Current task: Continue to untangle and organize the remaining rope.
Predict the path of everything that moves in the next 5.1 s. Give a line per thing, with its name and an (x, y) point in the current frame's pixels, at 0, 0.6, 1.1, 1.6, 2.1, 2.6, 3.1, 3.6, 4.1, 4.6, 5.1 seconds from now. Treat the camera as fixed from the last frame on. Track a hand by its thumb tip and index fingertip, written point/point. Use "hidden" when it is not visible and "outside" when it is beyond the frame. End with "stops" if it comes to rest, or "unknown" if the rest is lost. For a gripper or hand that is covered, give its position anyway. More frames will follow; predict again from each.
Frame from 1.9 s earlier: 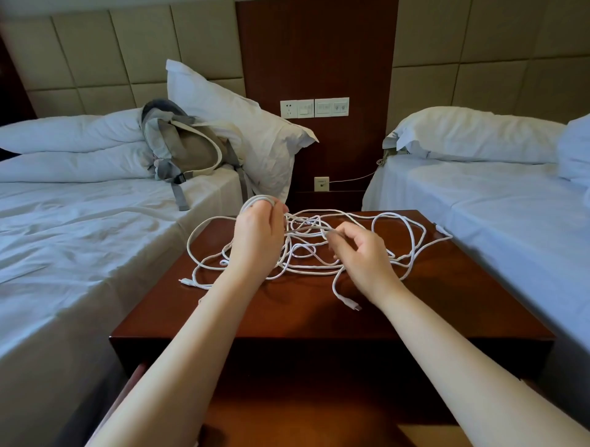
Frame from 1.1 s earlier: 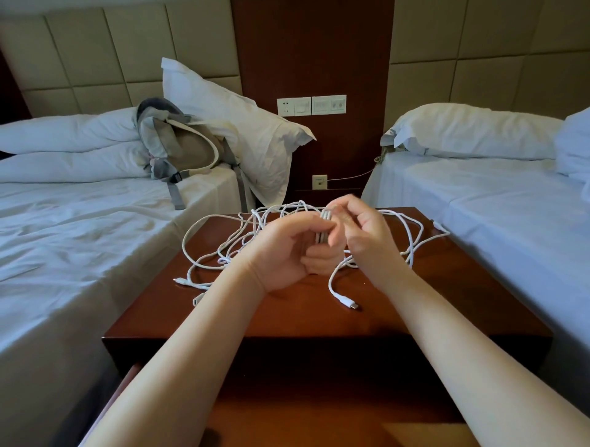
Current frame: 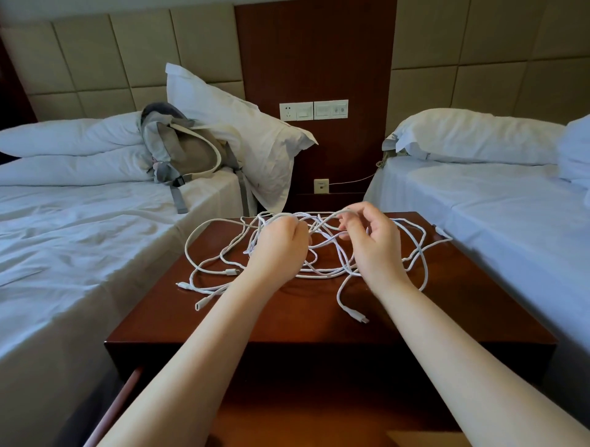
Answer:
white charging cable: (281, 217) (326, 244) (267, 186) (207, 174) (249, 201) (287, 240) (286, 252) (291, 254) (294, 257) (309, 278) (314, 270)
left hand: (298, 218)/(303, 243) (343, 230)/(330, 255) (284, 182)/(297, 194) (225, 162)/(248, 179) (270, 201)/(267, 222) (312, 234)/(299, 267) (316, 252)/(296, 278) (309, 266)/(298, 276) (313, 269)/(300, 279) (313, 279)/(312, 301) (325, 261)/(335, 284)
right hand: (345, 211)/(334, 217) (331, 247)/(316, 263) (302, 247)/(312, 262) (367, 219)/(356, 237) (384, 204)/(372, 205) (352, 230)/(358, 239) (329, 265)/(338, 267) (337, 254)/(341, 213) (321, 261)/(323, 265) (319, 258)/(306, 260) (329, 249)/(312, 256)

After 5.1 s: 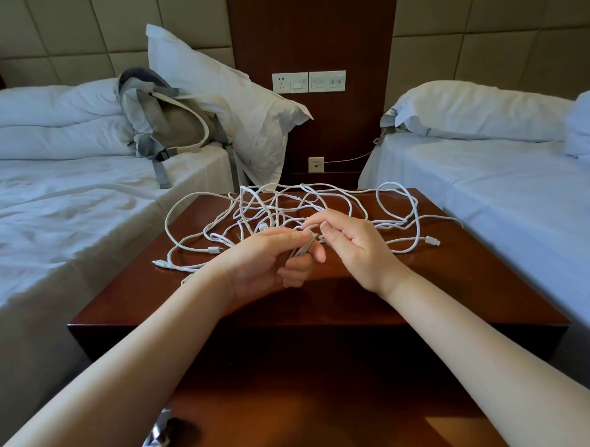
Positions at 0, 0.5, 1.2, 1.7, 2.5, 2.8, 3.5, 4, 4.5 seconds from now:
white charging cable: (303, 246) (303, 248) (304, 252) (300, 256) (305, 230) (308, 230) (303, 205) (349, 273) (301, 224)
left hand: (316, 235)/(327, 261) (303, 222)/(302, 250) (300, 234)/(303, 251) (296, 232)/(292, 229) (290, 207)/(291, 233) (290, 207)/(289, 235) (283, 185)/(291, 216) (347, 263)/(335, 284) (289, 217)/(290, 242)
right hand: (321, 223)/(302, 232) (315, 224)/(309, 243) (311, 230)/(303, 235) (304, 236)/(314, 245) (315, 210)/(313, 231) (338, 193)/(335, 209) (305, 225)/(322, 250) (328, 207)/(341, 225) (314, 214)/(314, 237)

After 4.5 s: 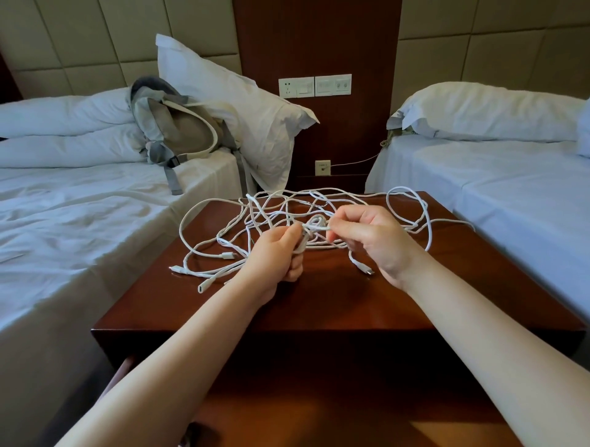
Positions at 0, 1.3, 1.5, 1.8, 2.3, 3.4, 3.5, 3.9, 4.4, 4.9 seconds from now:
white charging cable: (313, 230) (344, 259) (335, 244) (317, 240) (315, 232) (344, 249) (335, 246) (316, 231) (341, 239) (334, 255)
left hand: (301, 223)/(303, 248) (341, 245)/(338, 269) (325, 232)/(324, 259) (312, 225)/(314, 250) (304, 218)/(309, 239) (331, 233)/(332, 257) (324, 229)/(329, 254) (295, 230)/(299, 244) (329, 221)/(335, 248) (324, 232)/(316, 260)
right hand: (326, 220)/(327, 243) (336, 211)/(337, 225) (335, 208)/(328, 226) (322, 226)/(319, 239) (321, 252)/(325, 261) (334, 216)/(333, 230) (327, 221)/(328, 232) (319, 250)/(322, 257) (350, 237)/(357, 248) (339, 236)/(339, 245)

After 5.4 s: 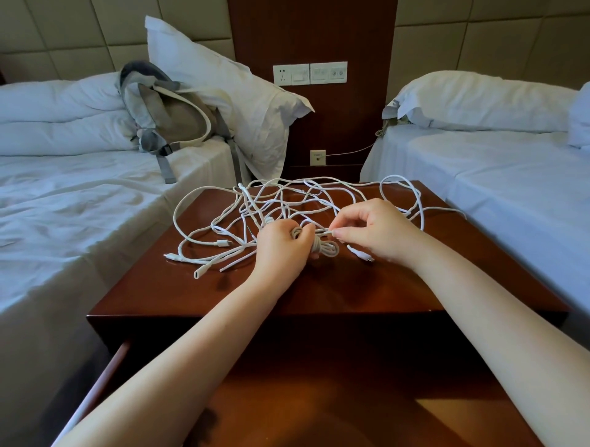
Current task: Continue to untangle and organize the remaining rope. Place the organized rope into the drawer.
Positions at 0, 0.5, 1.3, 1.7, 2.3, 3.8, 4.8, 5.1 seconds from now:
white charging cable: (319, 242) (320, 241) (311, 233) (308, 233) (309, 229) (201, 370) outside outside
left hand: (311, 220)/(309, 244) (313, 219)/(313, 241) (299, 215)/(308, 232) (295, 215)/(306, 234) (294, 210)/(307, 232) (142, 361)/(146, 361) (190, 412)/(205, 380) (186, 407)/(201, 375)
right hand: (330, 229)/(325, 235) (334, 229)/(329, 232) (330, 228)/(314, 210) (319, 238)/(313, 223) (320, 232)/(315, 218) (209, 382)/(212, 362) outside outside

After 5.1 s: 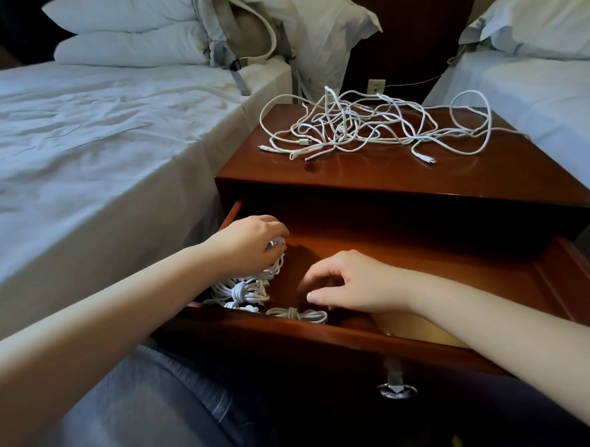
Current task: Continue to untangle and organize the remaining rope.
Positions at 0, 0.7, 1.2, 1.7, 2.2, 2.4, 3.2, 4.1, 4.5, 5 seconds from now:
white charging cable: hidden (375, 135) (393, 125) (391, 110) (401, 118) (402, 110) (434, 116) (387, 122) (417, 122) (388, 76)
left hand: (289, 237)/(294, 225) (360, 135)/(360, 139) (387, 121)/(386, 126) (350, 103)/(345, 123) (365, 135)/(356, 145) (358, 124)/(349, 139) (447, 125)/(421, 143) (358, 117)/(355, 133) (415, 149)/(409, 154) (408, 73)/(424, 82)
right hand: (304, 295)/(295, 294) (392, 135)/(381, 134) (400, 127)/(398, 131) (427, 121)/(422, 135) (460, 100)/(447, 119) (464, 111)/(447, 128) (454, 93)/(441, 106) (413, 116)/(412, 130) (438, 95)/(429, 110) (387, 140)/(388, 148)

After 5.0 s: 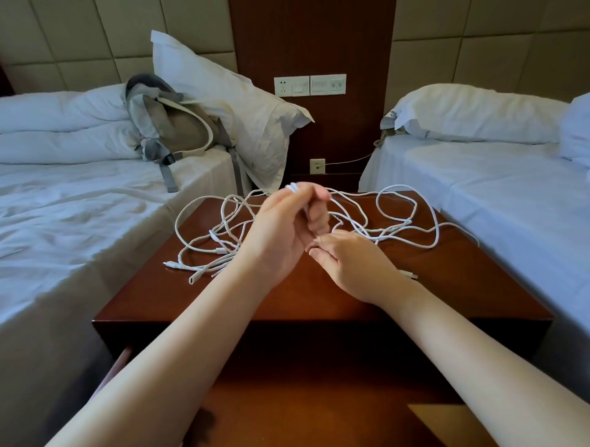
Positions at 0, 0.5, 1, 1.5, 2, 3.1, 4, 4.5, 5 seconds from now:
white charging cable: (295, 190) (254, 196) (322, 239) (324, 257) (262, 182) (328, 223) (219, 166) (221, 176) (314, 199)
left hand: (313, 189)/(328, 203) (265, 206)/(267, 212) (336, 237)/(320, 266) (337, 250)/(330, 273) (273, 177)/(275, 183) (332, 233)/(316, 255) (238, 164)/(260, 176) (236, 185)/(237, 199) (325, 207)/(300, 233)
right hand: (310, 250)/(313, 257) (313, 240)/(323, 251) (347, 207)/(347, 208) (335, 218)/(328, 225) (297, 254)/(305, 257) (350, 198)/(341, 194) (296, 217)/(300, 239) (329, 182)/(324, 195) (368, 147)/(360, 159)

